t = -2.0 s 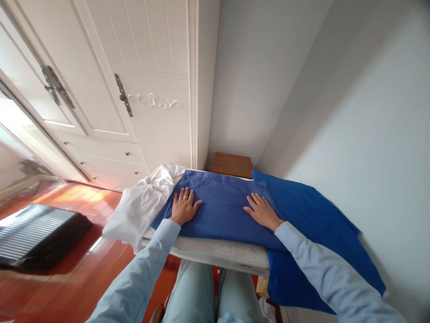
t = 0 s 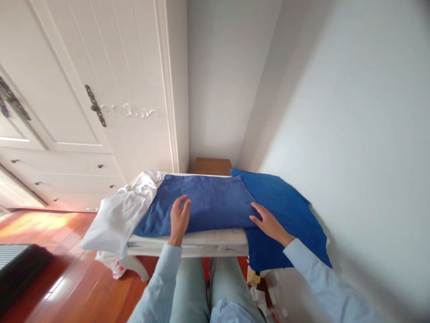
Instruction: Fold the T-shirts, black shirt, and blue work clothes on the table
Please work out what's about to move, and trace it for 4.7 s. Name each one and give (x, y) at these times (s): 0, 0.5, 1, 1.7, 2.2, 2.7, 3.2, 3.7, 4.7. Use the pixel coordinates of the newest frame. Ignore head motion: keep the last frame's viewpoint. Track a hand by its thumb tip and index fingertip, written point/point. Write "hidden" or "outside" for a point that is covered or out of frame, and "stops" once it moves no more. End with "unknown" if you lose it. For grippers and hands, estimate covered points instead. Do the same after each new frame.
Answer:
dark blue work garment: (205, 204) (205, 204) (200, 202) (198, 222) (213, 227) (270, 235) (298, 212) (269, 214) (267, 203)
left hand: (188, 201)/(188, 197) (210, 230)/(212, 230) (212, 220)/(211, 219) (187, 244)/(186, 245) (152, 225)/(151, 225) (206, 182)/(204, 186) (239, 145)/(238, 150) (237, 167)/(234, 166) (267, 252)/(266, 229)
right hand: (251, 215)/(249, 204) (232, 248)/(228, 239) (270, 206)/(255, 214) (230, 190)/(230, 193) (240, 193)/(241, 196) (323, 229)/(319, 233) (358, 223)/(360, 225) (310, 234)/(305, 241) (324, 237)/(320, 236)

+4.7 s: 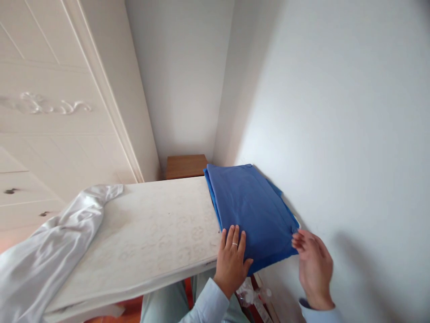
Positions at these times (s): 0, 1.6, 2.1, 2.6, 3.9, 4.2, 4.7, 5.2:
white T-shirt with CHINA print: (50, 251) (50, 251) (50, 251) (50, 251) outside outside outside (136, 317)
left hand: (249, 258)/(245, 232) (252, 251)/(244, 235) (245, 251)/(245, 245) (55, 302)/(28, 305) outside outside/(53, 307) (70, 292)/(82, 295) (9, 286)/(64, 239)
right hand: (301, 234)/(296, 231) (227, 174)/(226, 170) (234, 175)/(234, 172) (221, 196)/(221, 200) (72, 299)/(82, 270) outside (188, 285)/(178, 250) outside/(162, 319)

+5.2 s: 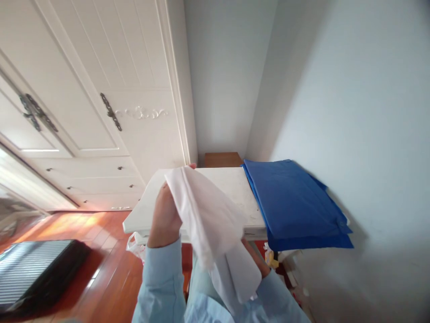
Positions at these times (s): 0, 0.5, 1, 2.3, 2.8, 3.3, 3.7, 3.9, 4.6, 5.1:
white T-shirt with CHINA print: (212, 229) (217, 226) (218, 212) (211, 190) (208, 143) (213, 207) (212, 210) (214, 210) (211, 209) (211, 212)
left hand: (186, 176)/(191, 169) (153, 216)/(148, 208) (177, 182)/(173, 177) (159, 133)/(163, 135) (127, 121)/(126, 124) (161, 219)/(166, 227) (188, 191)/(183, 185) (190, 191)/(185, 184) (183, 190)/(180, 187) (180, 187)/(175, 180)
right hand: (226, 245)/(222, 243) (297, 180)/(292, 182) (240, 145)/(242, 143) (242, 121)/(244, 121) (285, 121)/(288, 120) (265, 252)/(258, 245) (228, 194)/(224, 191) (226, 180)/(223, 175) (234, 188)/(232, 184) (228, 179)/(228, 175)

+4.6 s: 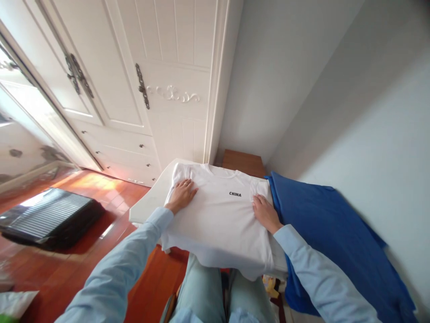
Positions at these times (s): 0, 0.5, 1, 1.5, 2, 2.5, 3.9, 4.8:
white T-shirt with CHINA print: (220, 215) (219, 219) (219, 221) (215, 220) (214, 219) (213, 220) (216, 217) (209, 239)
left hand: (196, 189)/(194, 184) (194, 185)/(190, 175) (195, 188)/(191, 178) (188, 188)/(186, 178) unknown
right hand: (253, 203)/(251, 197) (249, 190)/(250, 185) (246, 191)/(249, 184) (247, 192)/(252, 185) (248, 192)/(253, 185) (249, 190)/(252, 183) (247, 292)/(247, 281) (264, 307)/(264, 307)

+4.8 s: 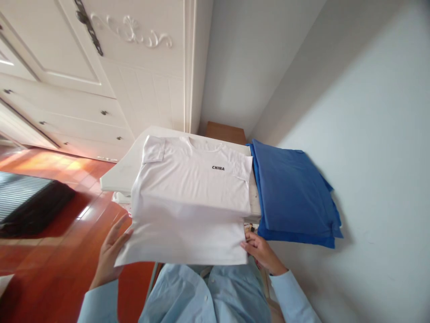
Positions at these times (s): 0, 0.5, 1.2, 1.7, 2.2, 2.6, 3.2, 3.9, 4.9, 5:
white T-shirt with CHINA print: (191, 199) (186, 209) (203, 163) (204, 165) (199, 166) (201, 167) (200, 175) (203, 177) (198, 192) (201, 194)
right hand: (240, 242)/(240, 244) (310, 290)/(294, 269) (239, 161)/(239, 155) (241, 170)/(243, 160) (243, 174)/(243, 163) (242, 186)/(244, 175) (248, 191)/(250, 176) unknown

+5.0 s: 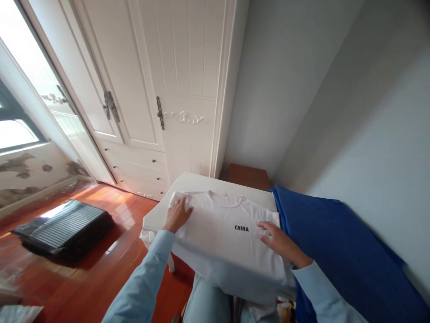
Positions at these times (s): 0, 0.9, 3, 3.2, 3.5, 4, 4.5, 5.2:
white T-shirt with CHINA print: (225, 244) (220, 238) (222, 235) (225, 232) (225, 232) (223, 238) stops
left hand: (189, 207)/(185, 199) (234, 213)/(230, 201) (191, 203)/(192, 205) (203, 210)/(202, 213) (197, 207)/(193, 199) (197, 205)/(194, 196) (202, 201)/(199, 193) (169, 216)/(174, 211)
right hand: (259, 237)/(254, 228) (260, 221)/(258, 223) (200, 202)/(196, 199) (205, 199)/(203, 195) (203, 201)/(200, 196) (204, 208)/(204, 202) (230, 207)/(231, 198) (220, 224)/(215, 220)

